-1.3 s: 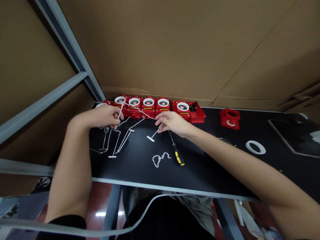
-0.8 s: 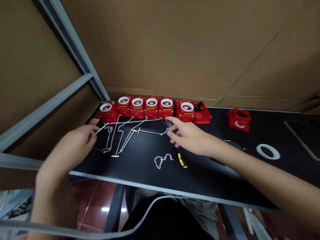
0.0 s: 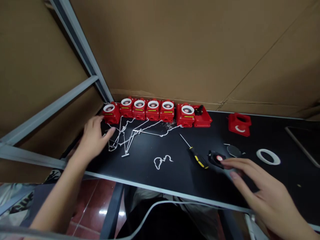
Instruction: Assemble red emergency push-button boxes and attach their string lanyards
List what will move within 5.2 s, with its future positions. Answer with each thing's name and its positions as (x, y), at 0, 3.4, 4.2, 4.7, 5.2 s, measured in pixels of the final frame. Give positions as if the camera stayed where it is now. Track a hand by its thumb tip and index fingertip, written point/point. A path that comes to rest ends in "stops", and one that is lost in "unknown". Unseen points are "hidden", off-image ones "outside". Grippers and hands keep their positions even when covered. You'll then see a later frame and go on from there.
left hand: (116, 129)/(107, 118) (118, 114)/(116, 113) unknown
right hand: (230, 171)/(221, 165) (257, 163)/(275, 146) outside (275, 137)/(261, 132) (246, 125)/(238, 123)

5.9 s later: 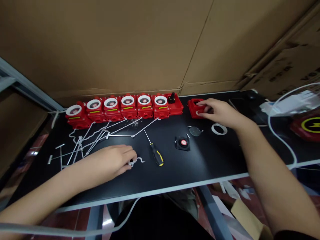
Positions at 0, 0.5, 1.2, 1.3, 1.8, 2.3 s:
red box cover with round hole: (198, 109) (198, 108) (198, 108) (198, 108) (198, 108) (190, 104)
short loose white string: (134, 161) (136, 151) stops
left hand: (130, 166)/(132, 164) (135, 151)/(137, 152) stops
right hand: (197, 115)/(195, 107) (216, 101)/(214, 101) (226, 99)/(229, 97) (227, 97)/(232, 95) (234, 94)/(235, 93) (200, 112)/(193, 108)

